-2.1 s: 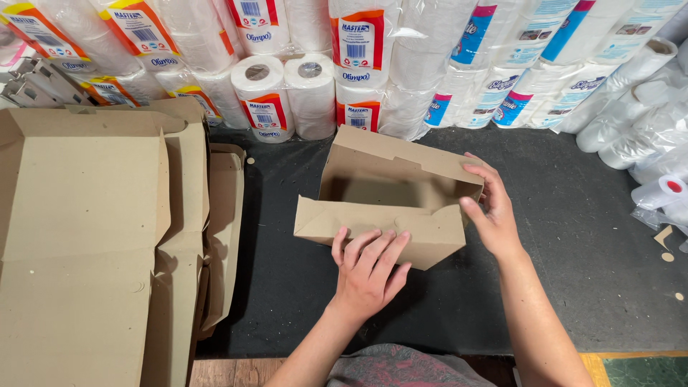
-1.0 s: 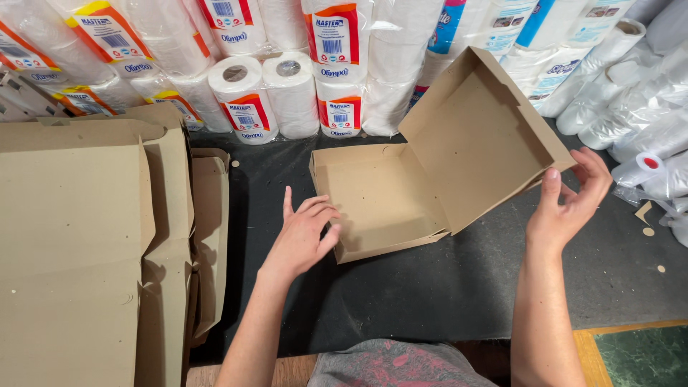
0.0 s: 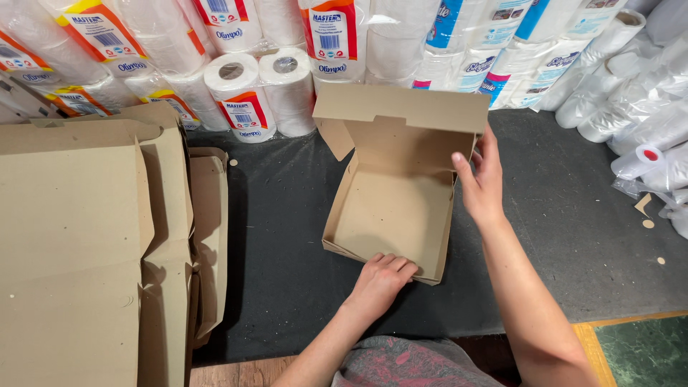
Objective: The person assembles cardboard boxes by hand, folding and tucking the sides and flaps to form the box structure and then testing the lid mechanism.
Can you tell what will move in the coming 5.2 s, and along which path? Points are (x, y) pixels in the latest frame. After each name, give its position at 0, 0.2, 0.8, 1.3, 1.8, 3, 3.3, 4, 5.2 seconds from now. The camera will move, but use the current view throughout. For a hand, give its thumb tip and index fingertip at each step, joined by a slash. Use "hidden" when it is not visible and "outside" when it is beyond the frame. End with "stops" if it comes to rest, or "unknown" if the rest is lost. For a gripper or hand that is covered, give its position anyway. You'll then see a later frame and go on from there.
brown cardboard box with hinged lid: (398, 181) (391, 158) (366, 153) (365, 152) (364, 154) (364, 153) (359, 158) (398, 173) (415, 173)
left hand: (409, 282)/(407, 273) (394, 264)/(392, 261) (389, 243)/(387, 245) (396, 239)/(388, 244) (393, 236)/(386, 242) (352, 266)/(339, 241) (368, 263)/(374, 261) (304, 242)/(309, 231) (383, 244)/(396, 242)
right hand: (458, 152)/(484, 115) (479, 99)/(487, 73) (418, 235)/(422, 229) (417, 246)/(422, 249) (416, 256)/(426, 254) (407, 246)/(411, 245) (406, 234)/(414, 215) (458, 196)/(450, 206) (417, 241)/(420, 247)

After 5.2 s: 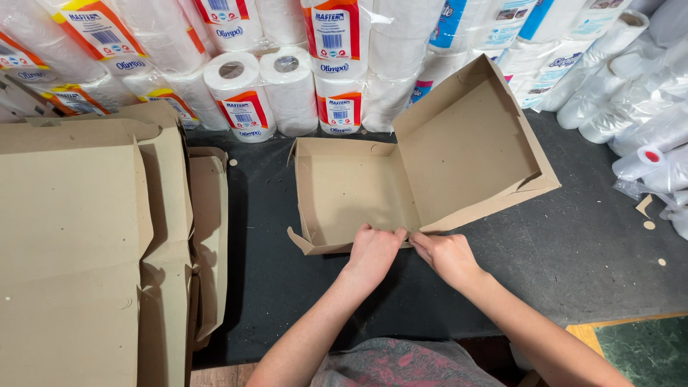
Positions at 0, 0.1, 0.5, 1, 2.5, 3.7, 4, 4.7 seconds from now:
brown cardboard box with hinged lid: (414, 172) (414, 172) (411, 172) (409, 171) (412, 192) (366, 200) stops
left hand: (382, 243)/(395, 241) (384, 243)/(394, 244) (395, 240)/(394, 237) (394, 240)/(388, 239) (379, 138)/(368, 115) (353, 256)/(358, 254) (356, 255)/(358, 254) (362, 253)/(362, 254)
right hand: (417, 240)/(420, 246) (416, 240)/(419, 247) (413, 240)/(418, 248) (413, 243)/(418, 248) (491, 194)/(521, 156) (386, 260)/(386, 264) stops

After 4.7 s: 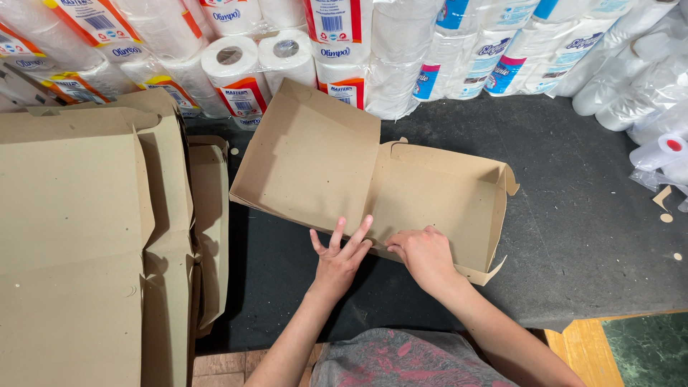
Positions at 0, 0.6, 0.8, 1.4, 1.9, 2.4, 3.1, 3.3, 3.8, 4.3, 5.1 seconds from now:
brown cardboard box with hinged lid: (371, 188) (371, 191) (395, 194) (442, 189) (441, 187) (439, 188) (441, 192) (438, 192) (413, 103) (440, 60) (369, 182)
left hand: (366, 243)/(367, 244) (364, 246)/(364, 246) (363, 250)/(361, 246) (340, 251)/(339, 251) (335, 250)/(338, 252) (332, 252)/(335, 254) (333, 269)/(337, 263) (338, 276)/(342, 268) (386, 263)/(381, 252) (356, 161)/(356, 148) (403, 250)/(416, 215)
right hand: (393, 246)/(393, 252) (412, 243)/(412, 247) (460, 235)/(458, 237) (397, 248)/(391, 246) (394, 240)/(389, 244) (394, 240)/(388, 243) (379, 156)/(376, 127) (384, 143)/(385, 143) (419, 12)/(425, 11) outside (425, 244)/(422, 236)

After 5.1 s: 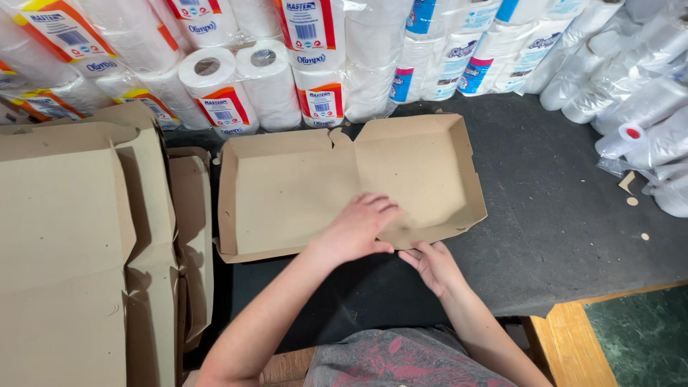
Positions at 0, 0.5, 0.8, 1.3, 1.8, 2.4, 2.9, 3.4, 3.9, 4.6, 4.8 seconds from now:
brown cardboard box with hinged lid: (355, 185) (355, 188) (355, 190) (356, 191) (361, 186) (366, 190) (309, 211) (25, 370) (52, 316) (41, 294) (41, 294)
left hand: (391, 250)/(402, 214) (408, 229)/(408, 235) (409, 229)/(405, 238) (406, 230)/(403, 239) (337, 216)/(332, 201) (234, 204)/(225, 201) (101, 262)/(98, 258) outside outside (364, 319)/(355, 290) (426, 292)/(422, 268)
right hand: (413, 243)/(410, 236) (477, 232)/(473, 226) (477, 225)/(477, 224) (497, 227)/(496, 225) (458, 254)/(470, 224) (445, 242)/(447, 241) (442, 246)/(439, 250) (220, 223)/(218, 227) (294, 303)/(281, 293) (438, 286)/(430, 277) (495, 280)/(489, 267)

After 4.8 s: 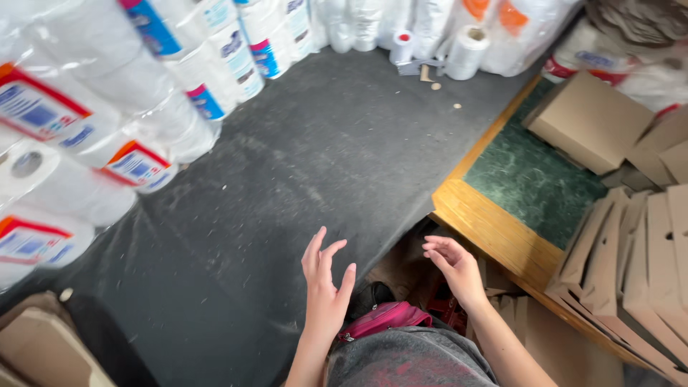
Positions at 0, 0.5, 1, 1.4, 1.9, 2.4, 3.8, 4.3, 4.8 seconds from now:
brown cardboard box with hinged lid: (589, 120) (589, 120) outside outside outside (343, 223) (233, 200) (224, 187) (226, 179)
left hand: (351, 265)/(349, 244) (391, 280)/(380, 240) (397, 290)/(402, 250) (406, 287)/(418, 246) (408, 291)/(415, 248) (272, 239)/(302, 196) (214, 240)/(218, 220) (253, 226)/(254, 200) (275, 216)/(270, 189)
right hand: (431, 251)/(426, 241) (563, 232)/(565, 232) outside/(655, 317) outside/(681, 342) (673, 347)/(652, 329) (474, 224)/(455, 216) (325, 211)/(315, 164) (313, 197)/(306, 157) (318, 179)/(298, 146)

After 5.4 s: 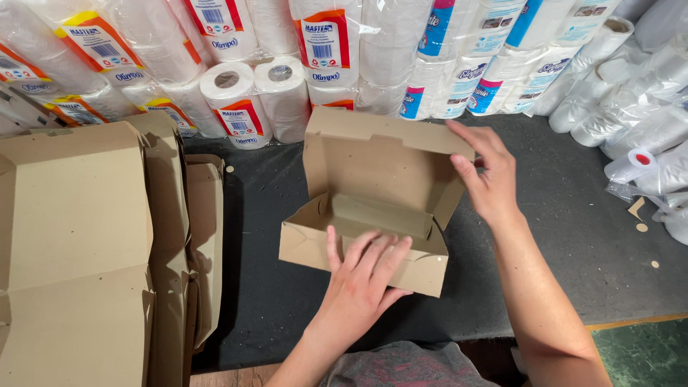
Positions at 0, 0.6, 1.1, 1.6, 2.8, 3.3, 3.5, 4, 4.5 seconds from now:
brown cardboard box with hinged lid: (374, 202) (435, 175) (409, 176) (357, 176) (355, 175) (355, 175) (358, 178) stops
left hand: (412, 292)/(406, 239) (320, 231)/(335, 234) (337, 258)/(364, 235) (402, 264)/(387, 224) (399, 241)/(393, 252) (397, 242)/(391, 253) (391, 237)/(386, 243) (371, 246)/(362, 238) (338, 254)/(335, 253)
right hand: (454, 154)/(450, 126) (577, 150)/(581, 135) (552, 134)/(546, 114) (412, 180)/(413, 177) (417, 249)/(426, 251) (428, 252)/(436, 254) (440, 234)/(442, 235) (388, 243)/(391, 227) (387, 237)/(387, 241)

